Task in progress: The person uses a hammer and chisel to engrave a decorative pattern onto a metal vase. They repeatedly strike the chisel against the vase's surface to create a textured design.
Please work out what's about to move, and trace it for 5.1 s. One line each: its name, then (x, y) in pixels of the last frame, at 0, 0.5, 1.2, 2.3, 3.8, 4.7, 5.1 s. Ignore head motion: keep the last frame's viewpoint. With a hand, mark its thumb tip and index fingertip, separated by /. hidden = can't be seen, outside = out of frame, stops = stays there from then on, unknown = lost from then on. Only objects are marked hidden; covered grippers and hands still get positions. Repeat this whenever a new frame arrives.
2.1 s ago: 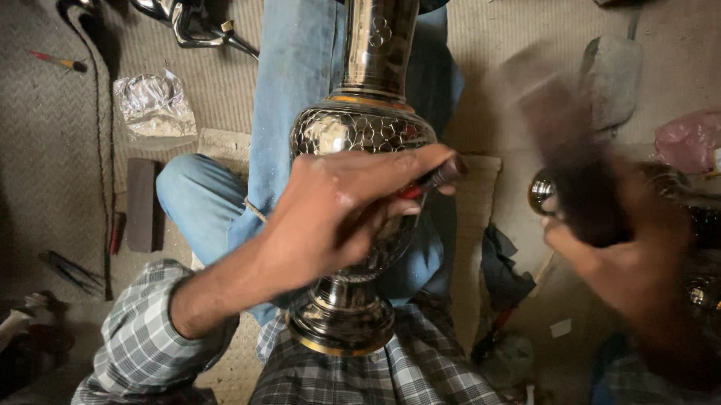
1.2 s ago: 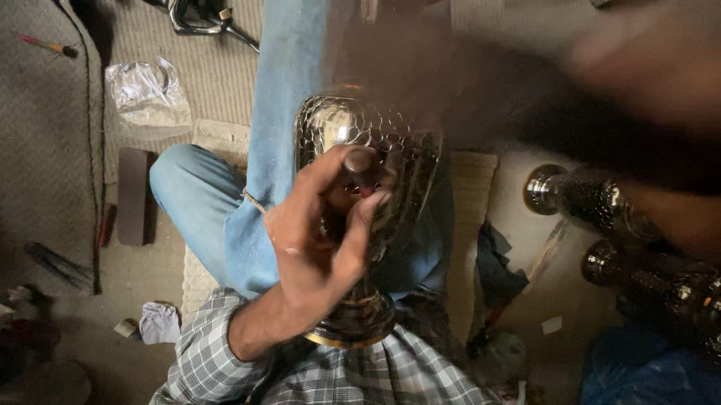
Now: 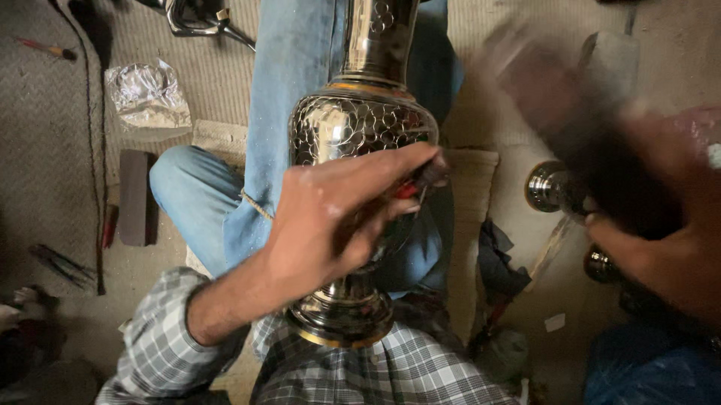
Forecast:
metal chisel with red band: (412, 187) (437, 203) (439, 242) (413, 188) (340, 191) (390, 190) (414, 198)
dark wooden mallet stick: (586, 141) (559, 211) (588, 293) (639, 234) (471, 132) (691, 81) (542, 172)
left hand: (405, 198)/(427, 148) (400, 211)/(471, 181) (404, 250)/(485, 236) (385, 203)/(440, 145) (361, 205)/(320, 173) (392, 198)/(395, 154) (407, 207)/(440, 165)
right hand: (599, 228)/(598, 143) (531, 266)/(564, 215) (490, 287)/(528, 272) (563, 234)/(605, 223) (599, 154)/(519, 93) (618, 182)/(604, 107) (579, 235)/(590, 163)

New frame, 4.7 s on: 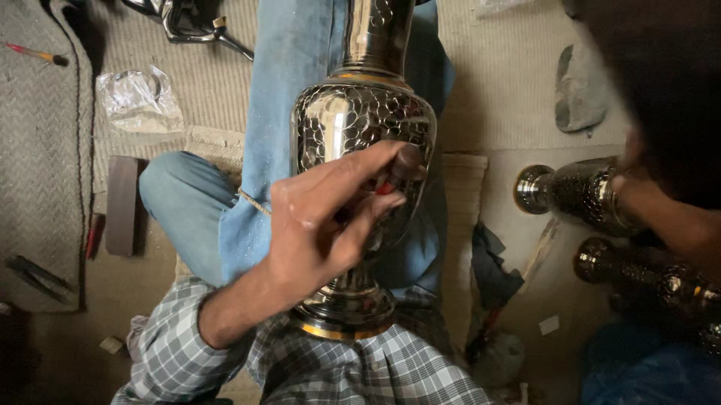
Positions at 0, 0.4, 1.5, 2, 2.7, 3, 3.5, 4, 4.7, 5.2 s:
metal chisel with red band: (391, 182) (414, 189) (434, 239) (432, 258) (386, 167) (398, 179) (401, 189) (398, 187) (386, 187) (354, 195)
dark wooden mallet stick: (665, 79) (532, 169) (565, 270) (592, 332) (549, 312) (537, 166) (511, 169) (690, 178) (702, 117) (545, 109)
left hand: (392, 192)/(396, 145) (407, 200)/(440, 154) (383, 231)/(475, 230) (392, 241)/(470, 261) (391, 192)/(404, 126) (389, 199)/(414, 140) (384, 202)/(422, 149) (389, 205)/(412, 145) (383, 203)/(393, 151) (365, 206)/(355, 172)
right hand: (604, 177)/(587, 105) (571, 229)/(578, 158) (506, 271)/(532, 269) (520, 286)/(561, 294) (446, 274)/(469, 265) (450, 247)/(469, 229) (547, 228)/(575, 180) (599, 211)/(597, 205) (611, 195)/(619, 182) (592, 212)/(559, 139)

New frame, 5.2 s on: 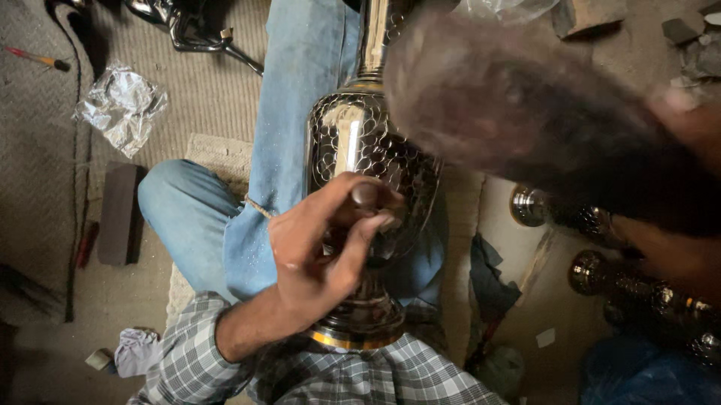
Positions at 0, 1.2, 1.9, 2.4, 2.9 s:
metal chisel with red band: (364, 202) (444, 262) (419, 192) (375, 207) (403, 218)
dark wooden mallet stick: (546, 124) (559, 322) (546, 275) (570, 189) (626, 191)
left hand: (375, 215)/(366, 180) (419, 268)/(488, 276) (425, 210)/(461, 162) (384, 215)/(368, 171) (396, 231)/(411, 191)
right hand: (592, 223)/(561, 152) (488, 293)/(505, 298) (489, 281)/(528, 272) (554, 242)/(599, 200) (575, 248)/(588, 219)

